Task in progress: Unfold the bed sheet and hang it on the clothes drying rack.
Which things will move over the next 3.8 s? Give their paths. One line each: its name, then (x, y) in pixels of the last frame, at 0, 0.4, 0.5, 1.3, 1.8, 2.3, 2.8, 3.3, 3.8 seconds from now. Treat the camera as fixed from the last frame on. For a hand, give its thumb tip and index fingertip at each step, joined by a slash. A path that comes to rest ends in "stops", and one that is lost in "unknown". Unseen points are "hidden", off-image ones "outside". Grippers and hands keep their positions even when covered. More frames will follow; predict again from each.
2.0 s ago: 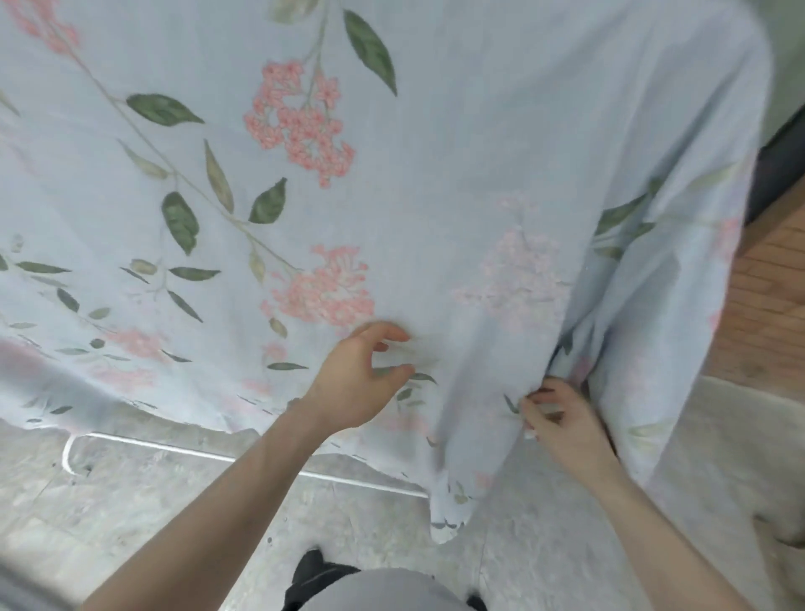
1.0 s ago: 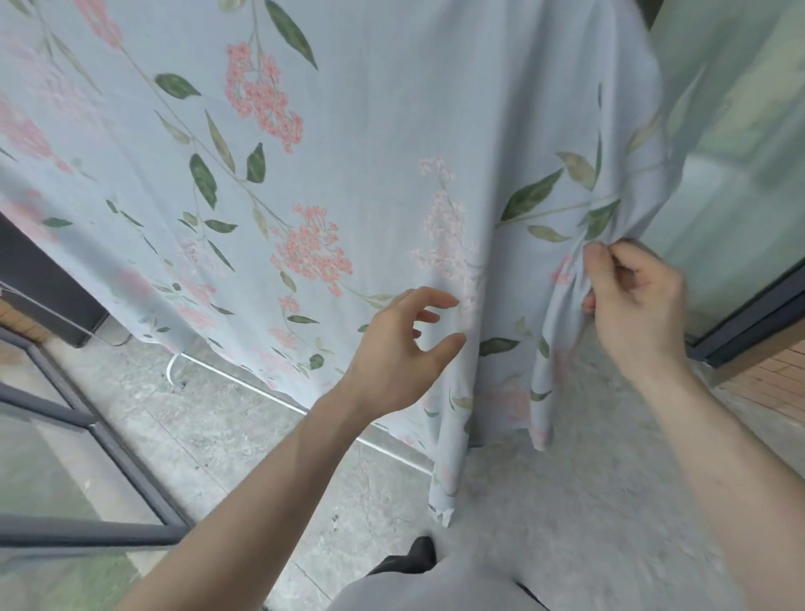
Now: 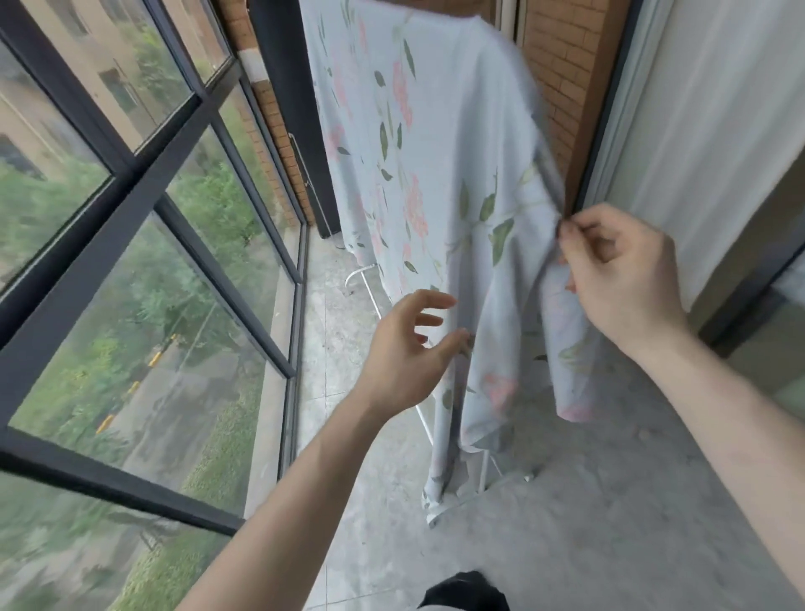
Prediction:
pale blue floral bed sheet: (440, 214) (485, 213) (484, 207) (517, 204) (481, 181) (468, 173) (484, 152) (439, 187) (411, 208)
left hand: (463, 325)/(456, 301) (448, 280)/(440, 258) (451, 276)/(445, 253) (554, 324)/(548, 329) (502, 344)/(524, 354) (554, 379)/(571, 391) (626, 278)/(576, 316) (615, 406)/(614, 402) (563, 319)/(548, 341)
right hand: (568, 219)/(565, 238) (715, 76)/(698, 108) (659, 101)/(641, 125) (610, 255)/(600, 231) (555, 258)/(558, 276) (544, 308)/(575, 302) (593, 274)/(575, 301) (566, 313)/(557, 317) (541, 308)/(529, 310)

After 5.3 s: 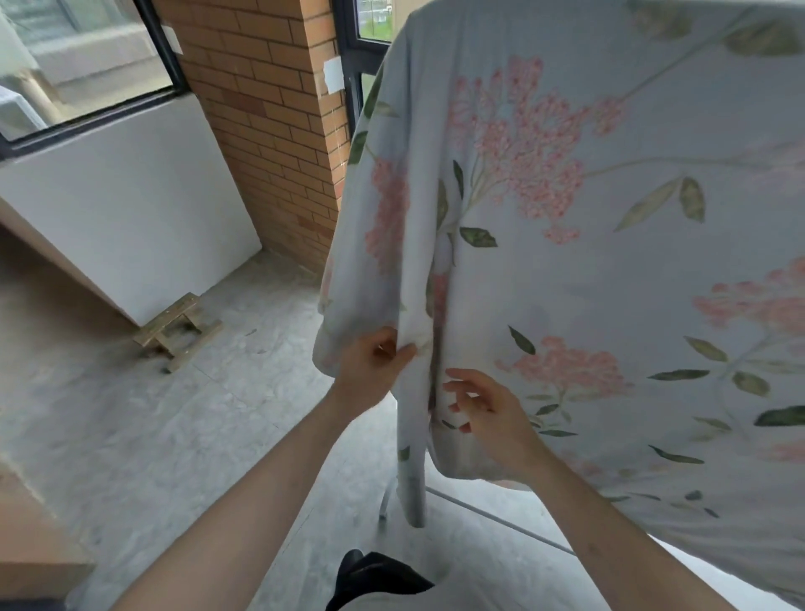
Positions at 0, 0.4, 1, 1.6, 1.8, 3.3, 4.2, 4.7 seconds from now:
pale blue floral bed sheet: (604, 277) (626, 285) (732, 324) (766, 358) (774, 352) (754, 346) (804, 353) outside
left hand: (415, 349)/(404, 354) (351, 319)/(338, 341) (390, 233)/(374, 236) (397, 30)/(394, 37) (391, 32)/(394, 43) (610, 1)/(542, 39) outside outside
right hand: (460, 392)/(444, 379) (530, 373)/(536, 356) (641, 331)/(656, 296) outside outside outside outside outside

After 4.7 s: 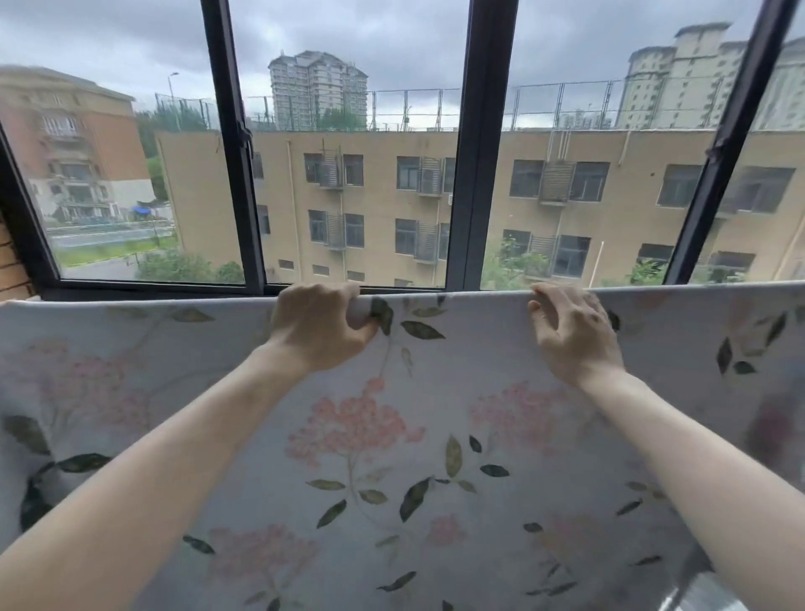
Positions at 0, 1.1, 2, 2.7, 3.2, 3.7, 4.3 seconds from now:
pale blue floral bed sheet: (440, 454) (581, 404) (674, 420) (692, 410) (693, 426) (669, 429) (664, 433)
left hand: (381, 317)/(348, 315) (557, 310)/(535, 303) (728, 305)/(699, 294) (724, 314)/(711, 298) (719, 315)/(705, 298) (717, 315)/(704, 298) (719, 314)/(714, 296)
right hand: (540, 303)/(538, 289) (707, 305)/(702, 280) outside outside outside outside (804, 401)/outside

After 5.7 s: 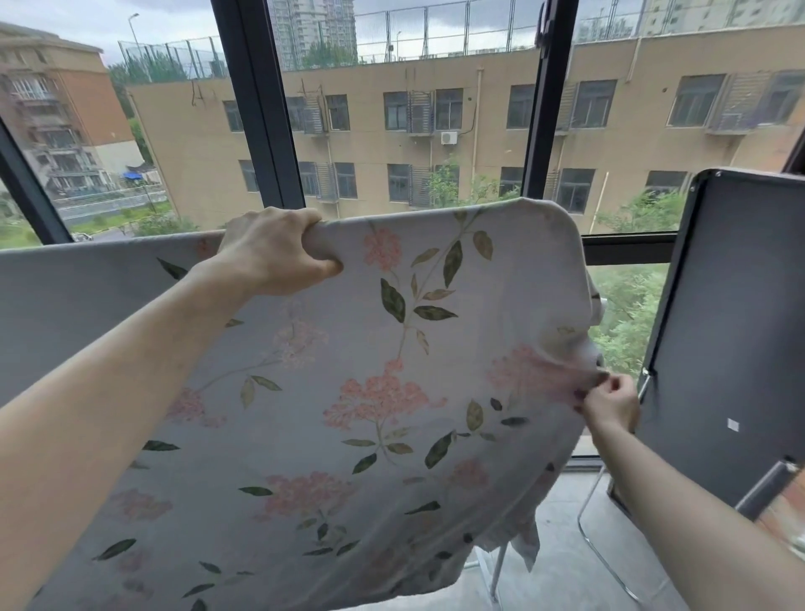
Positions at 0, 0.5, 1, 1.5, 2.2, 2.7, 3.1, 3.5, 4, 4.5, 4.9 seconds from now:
pale blue floral bed sheet: (277, 409) (284, 418) (277, 413) (285, 402) (292, 406) (286, 402) (244, 425) (231, 427) (190, 432) (47, 491) outside
left hand: (342, 258)/(324, 239) (347, 260)/(324, 243) (345, 258)/(323, 243) (341, 259)/(319, 245) (339, 260)/(319, 251) (348, 256)/(323, 249) (288, 233)/(253, 256) (72, 229)/(45, 285) (108, 220)/(79, 280) outside outside
right hand: (597, 384)/(592, 387) (592, 396)/(590, 414) (581, 221)/(570, 225) (564, 226)/(571, 231) (562, 238)/(555, 241) (443, 212)/(454, 230) (431, 206)/(448, 235) (443, 208)/(450, 236) (257, 259)/(246, 227) (123, 275)/(153, 251) (92, 269)/(126, 256)

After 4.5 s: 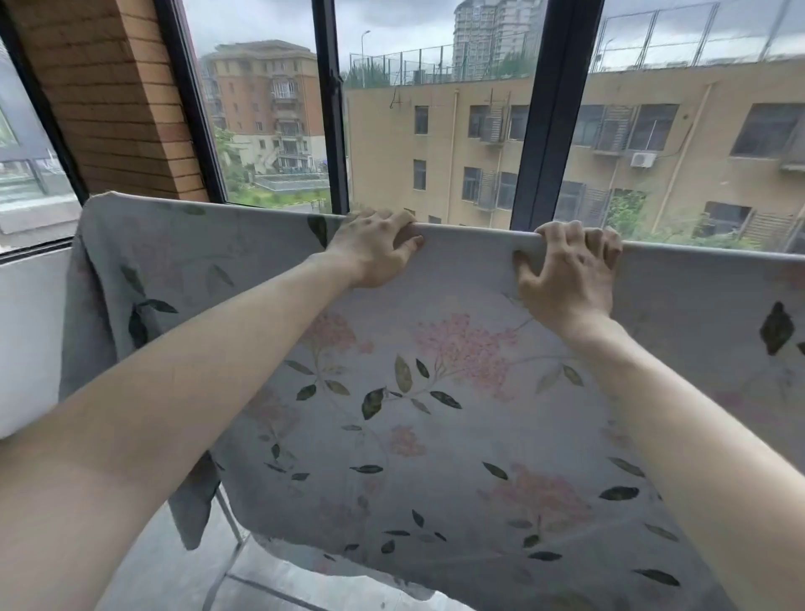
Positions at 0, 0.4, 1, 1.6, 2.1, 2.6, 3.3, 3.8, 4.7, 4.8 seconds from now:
pale blue floral bed sheet: (428, 403) (399, 382) (329, 319) (272, 304) (243, 310) (243, 316) (227, 314) (233, 321) (246, 335) (244, 336)
left hand: (423, 237)/(416, 231) (286, 254)/(283, 210) (238, 245)/(261, 206) (131, 219)/(148, 200) (106, 211)/(133, 193) (82, 228)/(87, 230) (59, 137)/(68, 144) (110, 215)/(115, 218) (64, 277)/(71, 282) (45, 258)/(52, 266)
right hand: (521, 258)/(540, 243) (512, 249)/(523, 242) (312, 231)/(309, 212) (259, 213)/(263, 204) (166, 197)/(189, 209) (166, 192)/(189, 216) (182, 185)/(192, 212) (189, 187)/(208, 216) (146, 270)/(145, 259) (161, 285)/(159, 275)

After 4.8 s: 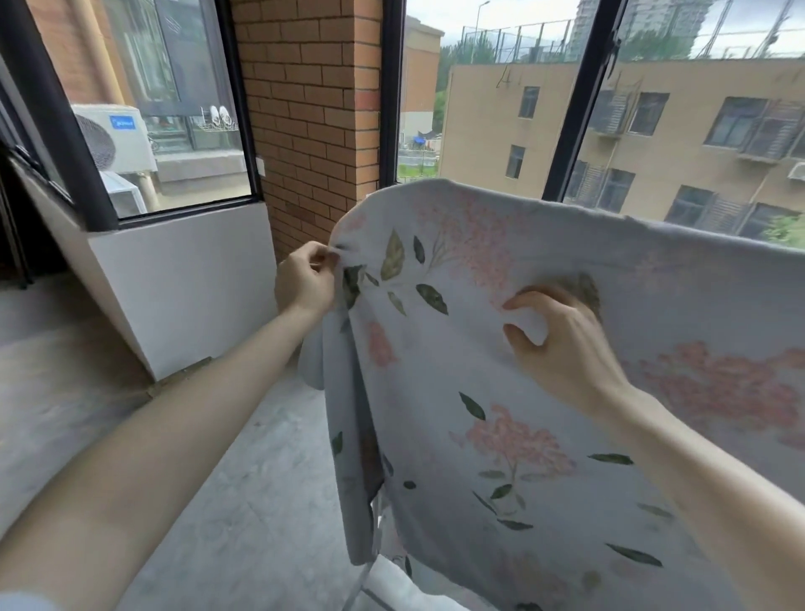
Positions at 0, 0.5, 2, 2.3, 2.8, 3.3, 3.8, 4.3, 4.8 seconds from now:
pale blue floral bed sheet: (579, 403) (578, 408) (420, 344) (438, 353) (484, 378) (431, 356) (443, 338) stops
left hand: (338, 253)/(337, 261) (336, 346)/(331, 351) (290, 211)/(292, 217) (318, 230)/(319, 235) (330, 268)/(327, 272) (334, 281)/(326, 292) (362, 289)/(366, 293) (368, 290)/(362, 292) (342, 169)/(352, 170)
right hand: (513, 325)/(507, 307) (470, 388)/(466, 365) (312, 273)/(318, 295) (340, 303)/(335, 319) (329, 270)/(338, 290) (402, 184)/(406, 208) (416, 160)/(419, 180) (399, 168)/(402, 187) (432, 151)/(431, 181)

